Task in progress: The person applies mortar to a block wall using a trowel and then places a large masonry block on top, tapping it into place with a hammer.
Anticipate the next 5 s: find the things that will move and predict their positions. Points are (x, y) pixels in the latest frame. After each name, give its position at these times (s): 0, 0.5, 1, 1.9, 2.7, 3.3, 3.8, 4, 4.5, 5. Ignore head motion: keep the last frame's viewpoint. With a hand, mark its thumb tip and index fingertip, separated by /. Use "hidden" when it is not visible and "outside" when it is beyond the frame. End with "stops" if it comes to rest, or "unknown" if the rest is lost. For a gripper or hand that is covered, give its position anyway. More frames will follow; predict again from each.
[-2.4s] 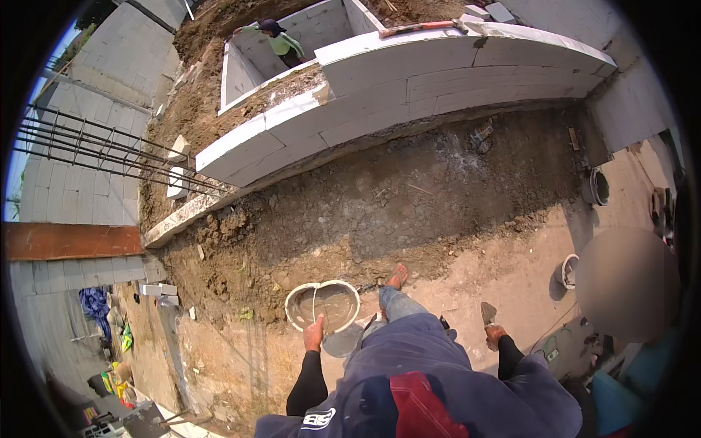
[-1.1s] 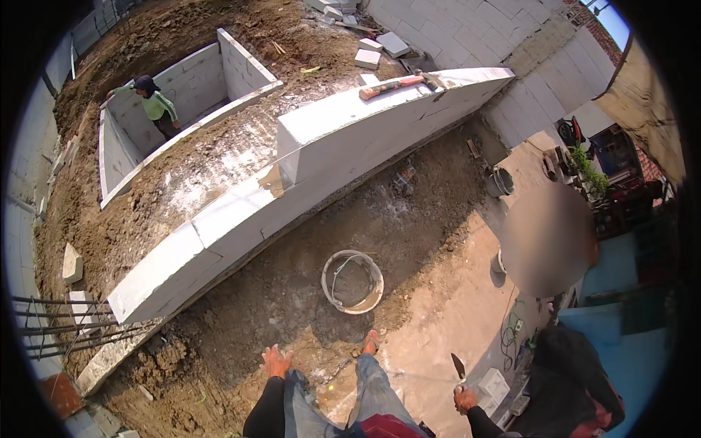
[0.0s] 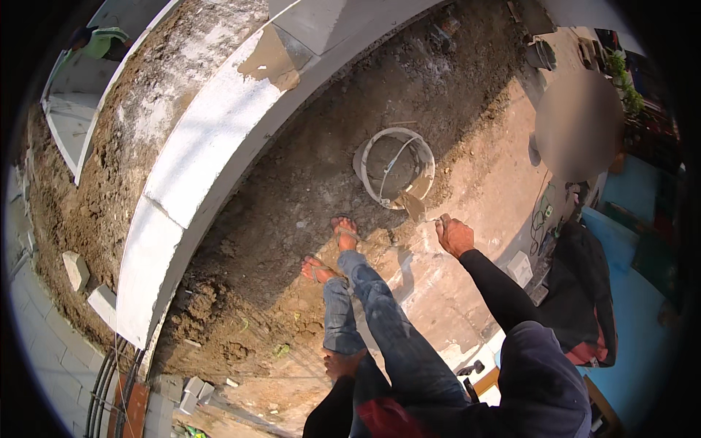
pointed masonry trowel: (421, 212) (416, 171) (405, 197) (310, 210) (260, 180) (307, 89) (252, 135) (302, 78) (292, 87) (324, 237)
left hand: (367, 351)/(321, 351) (356, 358)/(314, 351) (355, 353)/(314, 345) (265, 415)/(263, 410) (263, 436)/(258, 427) (262, 425)/(255, 414) (269, 429)/(262, 419) (263, 434)/(257, 425) (248, 426)/(248, 420) (256, 428)/(249, 418)
right hand: (438, 223)/(445, 222) (420, 188)/(416, 183) (423, 203)/(425, 195) (333, 254)/(326, 246) (284, 223)/(295, 214) (342, 122)/(351, 110) (287, 164)/(296, 155) (322, 112)/(337, 103) (286, 112)/(311, 108) (351, 271)/(361, 258)

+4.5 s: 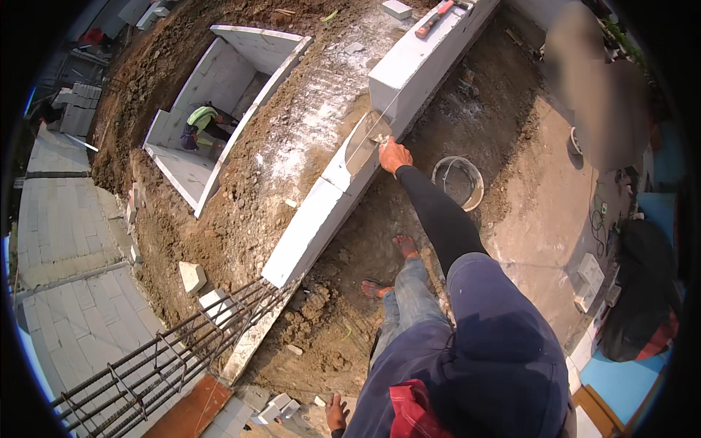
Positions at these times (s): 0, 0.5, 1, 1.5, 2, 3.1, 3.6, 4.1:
pointed masonry trowel: (380, 135) (407, 206) (463, 201) (452, 202) (453, 180) (360, 169) (354, 196) (334, 212)
left hand: (337, 394)/(336, 395) (344, 396)/(338, 394) (388, 381)/(385, 366) (376, 410)/(374, 403) (395, 369)/(389, 375) (354, 370)/(354, 371) (349, 374)/(350, 377) (331, 373)/(332, 374)
right hand: (380, 145)/(391, 144) (424, 225)/(429, 219) (465, 208)/(469, 210) (465, 208)/(467, 207) (472, 189)/(472, 187) (380, 176)/(386, 175) (366, 205)/(373, 207) (341, 227)/(350, 229)

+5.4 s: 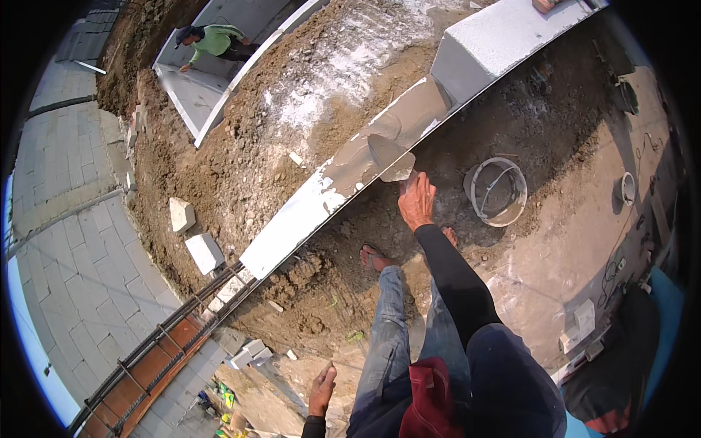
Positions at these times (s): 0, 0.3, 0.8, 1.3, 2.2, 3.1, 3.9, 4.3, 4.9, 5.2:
pointed masonry trowel: (395, 163) (441, 207) (365, 209) (432, 110) (430, 115) (440, 120) (426, 138) (502, 216) (484, 202) (501, 218)
left hand: (333, 370)/(330, 365) (347, 378)/(345, 376) (335, 359)/(334, 355) (331, 365)/(332, 364) (332, 357)/(331, 353) (332, 361)/(331, 357) (338, 366)/(336, 365) (381, 370)/(363, 363) (395, 379)/(363, 365) (402, 375)/(370, 365)
right hand: (406, 189)/(411, 176) (442, 239)/(448, 231) (384, 233)/(389, 231) (446, 138)/(457, 140) (440, 141)/(448, 145) (443, 148)/(449, 155) (442, 171)/(443, 172) (502, 237)/(505, 240) (489, 214)/(494, 215) (509, 231)/(512, 229)

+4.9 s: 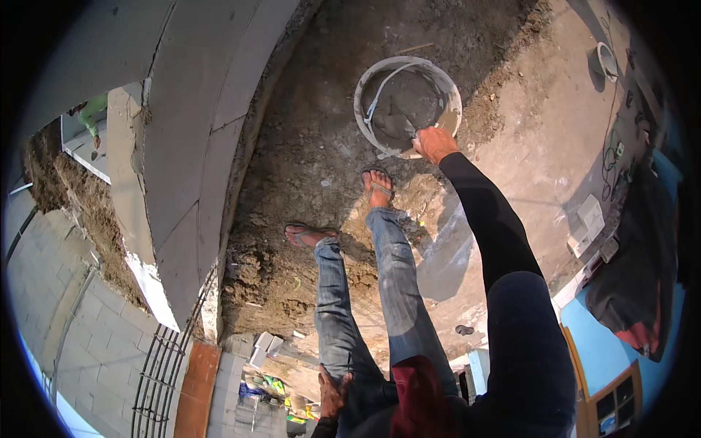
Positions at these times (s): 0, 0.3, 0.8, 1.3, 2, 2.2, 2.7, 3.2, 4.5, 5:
pointed masonry trowel: (407, 127) (434, 145) (305, 215) (165, 281) (169, 267) (169, 228) (166, 237) (193, 319) (257, 179) (199, 222)
left hand: (351, 378)/(318, 366) (357, 374)/(327, 363) (334, 390)/(336, 384) (314, 383)/(324, 375) (275, 381)/(285, 371) (280, 384)/(290, 374) (272, 385)/(281, 375) (277, 384)/(286, 375) (295, 392)/(303, 385) (279, 376)/(286, 365)
right hand: (419, 142)/(428, 140) (452, 162)/(458, 155) (355, 243)/(366, 222) (184, 279)/(170, 271) (189, 281)/(200, 269) (187, 250)/(206, 235) (180, 250)/(199, 254) (204, 321)/(221, 318) (281, 208)/(289, 191) (225, 256)/(237, 244)

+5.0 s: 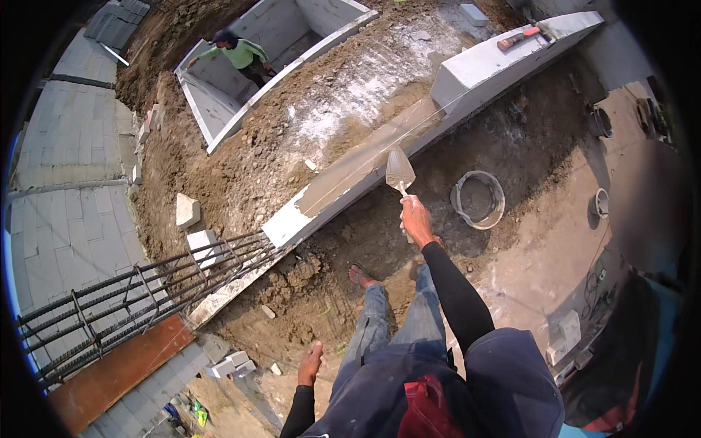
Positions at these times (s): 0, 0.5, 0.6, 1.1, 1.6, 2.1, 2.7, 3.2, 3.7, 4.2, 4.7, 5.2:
pointed masonry trowel: (401, 176) (326, 215) (315, 225) (338, 206) (431, 123) (428, 150) (433, 134) (339, 214) (439, 143) (483, 217) (465, 219) (476, 212)
left hand: (320, 344)/(318, 346) (316, 367)/(319, 370) (314, 365)/(318, 368) (311, 360)/(314, 362) (314, 353)/(315, 356) (318, 343)/(317, 345) (319, 337)/(315, 342) (323, 349)/(324, 354) (322, 352)/(321, 356) (347, 356)/(338, 358) (363, 370)/(358, 365) (343, 362)/(338, 375)
right hand: (406, 199)/(404, 203) (335, 231)/(340, 235) (327, 238)/(335, 240) (353, 222)/(363, 221) (443, 150)/(450, 150) (448, 166)/(453, 165) (434, 154)/(436, 160) (356, 224)/(365, 224) (444, 167)/(450, 172) (492, 231)/(495, 228) (473, 224)/(476, 225) (486, 227)/(488, 225)

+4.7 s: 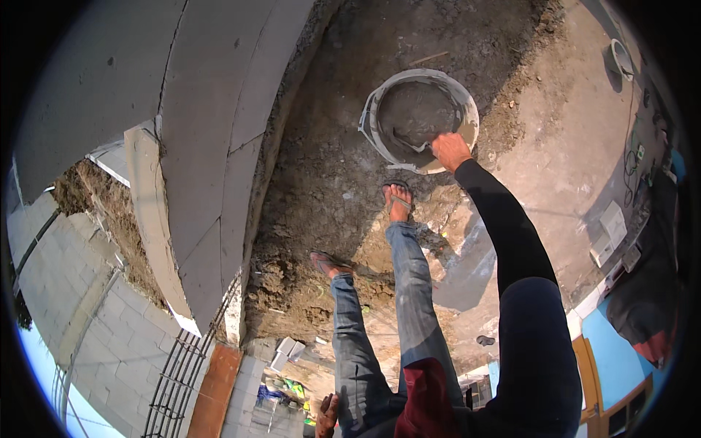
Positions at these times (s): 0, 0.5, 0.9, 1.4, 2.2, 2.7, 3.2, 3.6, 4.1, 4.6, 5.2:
pointed masonry trowel: (417, 145) (396, 190) (204, 140) (228, 134) (189, 88) (237, 102) (196, 105) (144, 120) (183, 108) (155, 87) (243, 71)
left hand: (337, 406)/(335, 395) (321, 396)/(328, 398) (321, 377)/(333, 380) (316, 371)/(330, 368) (325, 365)/(341, 363) (329, 363)/(343, 362) (324, 366)/(335, 361) (327, 362)/(339, 357) (325, 365)/(338, 365) (322, 361)/(335, 352) (322, 362)/(339, 359)
right hand: (433, 147)/(439, 144) (424, 220)/(433, 200) (232, 191)/(264, 183) (258, 215)/(305, 203) (210, 137)/(244, 114) (260, 190)/(297, 168) (220, 174)/(250, 154) (158, 167)/(185, 148) (215, 163)/(239, 141) (191, 146)/(215, 121) (286, 148)/(310, 103)

